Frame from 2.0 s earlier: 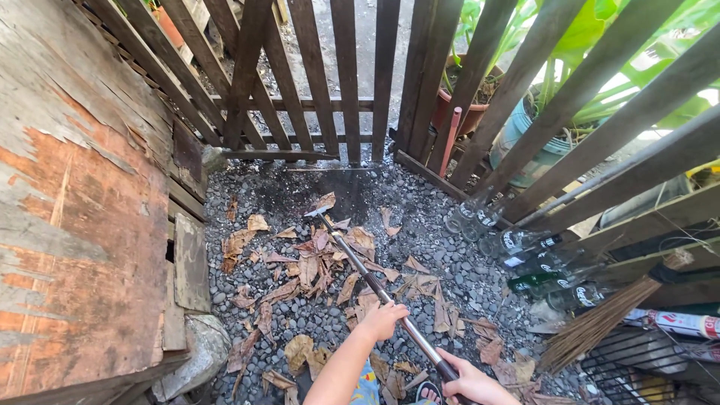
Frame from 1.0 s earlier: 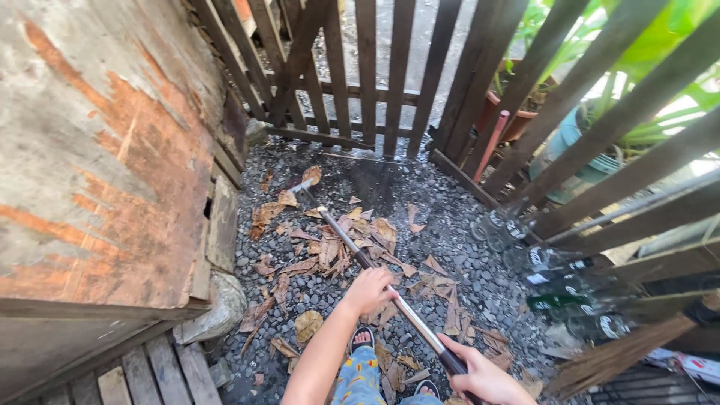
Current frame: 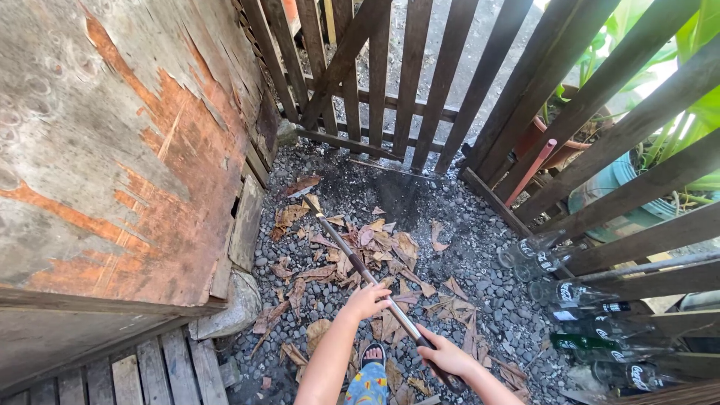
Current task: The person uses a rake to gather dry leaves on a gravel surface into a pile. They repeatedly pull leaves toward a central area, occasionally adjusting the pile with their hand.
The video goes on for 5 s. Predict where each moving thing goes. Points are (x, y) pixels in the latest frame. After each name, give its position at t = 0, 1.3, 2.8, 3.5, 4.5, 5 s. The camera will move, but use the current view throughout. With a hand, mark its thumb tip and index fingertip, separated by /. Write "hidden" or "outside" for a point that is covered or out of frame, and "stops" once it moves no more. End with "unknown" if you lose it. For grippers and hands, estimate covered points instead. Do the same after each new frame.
long-handled metal rake: (367, 276) (398, 328) (417, 362) (419, 340) (422, 336) (444, 367)
left hand: (393, 301)/(393, 291) (425, 357)/(425, 358) (428, 375)/(437, 368) (426, 360)/(439, 350) (442, 376)/(450, 360) outside/(473, 404)
right hand: (418, 349)/(416, 322) outside outside outside outside unknown

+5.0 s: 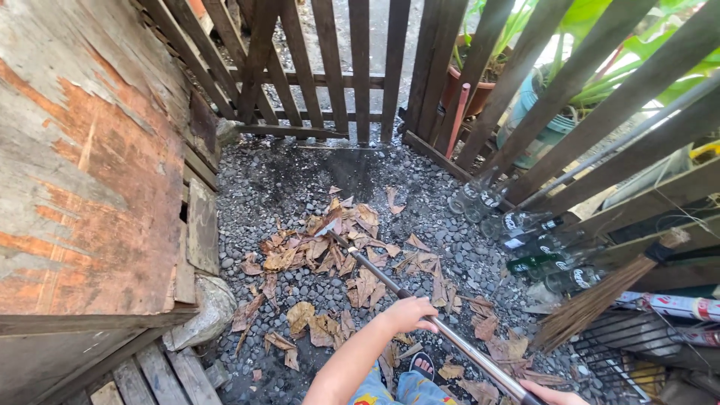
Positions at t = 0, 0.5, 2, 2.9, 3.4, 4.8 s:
long-handled metal rake: (404, 296) (405, 278) (381, 275) (486, 395) (464, 359) (485, 362)
left hand: (438, 333)/(434, 320) (452, 303)/(431, 311) (408, 297)/(405, 288) outside (523, 404)/outside outside/(501, 385)

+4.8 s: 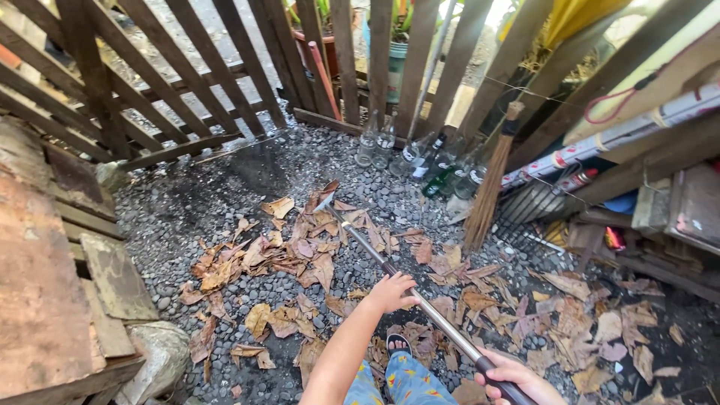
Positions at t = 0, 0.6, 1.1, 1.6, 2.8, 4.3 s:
long-handled metal rake: (390, 270) (411, 296) (368, 269) (316, 260) (284, 259) (378, 250)
left hand: (421, 301)/(417, 285) (457, 343)/(435, 324) (413, 306)/(391, 296) (341, 265)/(339, 265) (311, 279)/(313, 274) (392, 248)/(398, 260)
right hand: (487, 372)/(469, 350) outside/(514, 382) (490, 382)/(470, 345) (376, 294)/(364, 296) (331, 306)/(320, 304) (509, 293)/(510, 310)

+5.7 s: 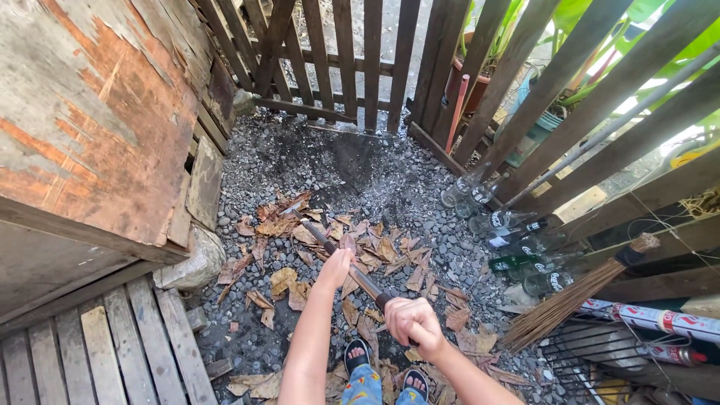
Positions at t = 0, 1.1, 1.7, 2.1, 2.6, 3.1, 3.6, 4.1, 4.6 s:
long-handled metal rake: (358, 276) (415, 328) (331, 316) (283, 284) (265, 281) (280, 292) (328, 328) (372, 371) (370, 380)
left hand: (348, 250)/(352, 265) (445, 323)/(431, 338) (333, 271)/(325, 293) (309, 280)/(312, 297) (302, 275)/(299, 297) (320, 282)/(314, 303) (362, 311)/(360, 333) (405, 340)/(398, 365) (403, 351)/(396, 378)
right hand: (398, 325)/(405, 345) outside outside (324, 376)/(344, 383) (303, 374)/(323, 389) (337, 382)/(355, 401) outside outside outside

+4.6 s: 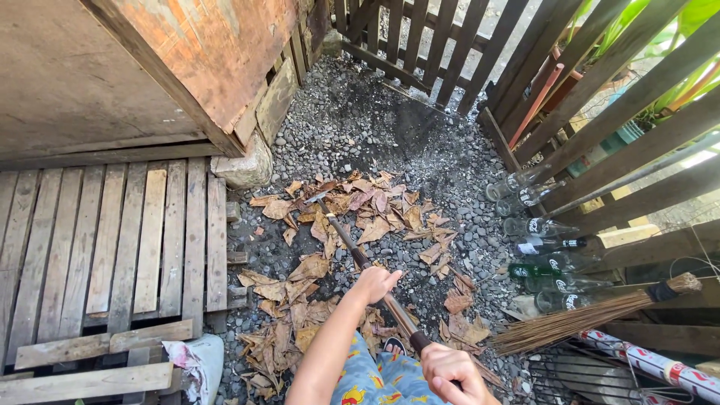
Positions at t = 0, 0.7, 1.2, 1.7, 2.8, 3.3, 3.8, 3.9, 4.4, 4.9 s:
long-handled metal rake: (364, 263) (320, 208) (302, 208) (313, 227) (415, 290) (444, 297) (375, 281) (353, 275) (293, 271) (315, 268)
left hand: (400, 270)/(385, 291) (355, 223)/(344, 242) (332, 219)/(322, 238) (348, 234)/(336, 256) (457, 292)/(442, 315) (502, 315)/(477, 335) (426, 290)/(406, 311) (402, 282)/(385, 302) (336, 278)/(324, 299) (344, 268)/(352, 286)
right hand: (435, 379)/(441, 393) (350, 323)/(361, 332) (311, 296)/(323, 311) (340, 322)/(352, 341) outside outside outside outside (333, 388)/(350, 395) (375, 373)/(394, 382)

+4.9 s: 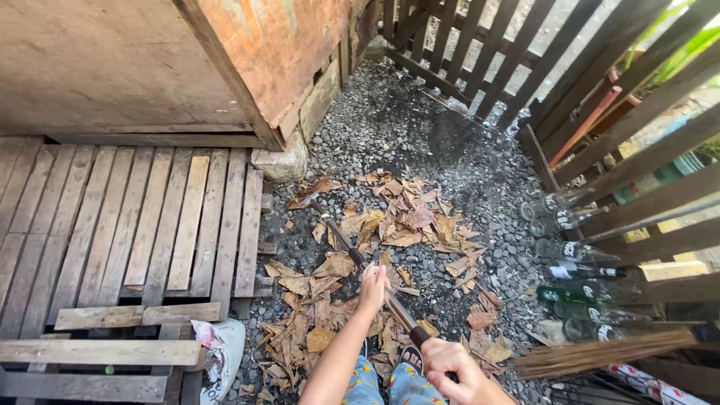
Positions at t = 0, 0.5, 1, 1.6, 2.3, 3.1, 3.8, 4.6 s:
long-handled metal rake: (362, 264) (438, 288) (528, 296) (559, 297) (496, 255) (486, 278) (448, 263) (394, 228)
left hand: (385, 268)/(390, 287) (463, 287)/(460, 311) (547, 304)/(540, 335) (575, 308)/(563, 339) (502, 269)/(492, 287) (485, 292)/(478, 301) (445, 269)/(448, 258) (404, 232)/(393, 221)
right hand: (427, 373)/(443, 386) outside outside outside (520, 355)/(506, 372) outside (460, 292)/(441, 299) (420, 240)/(414, 227)

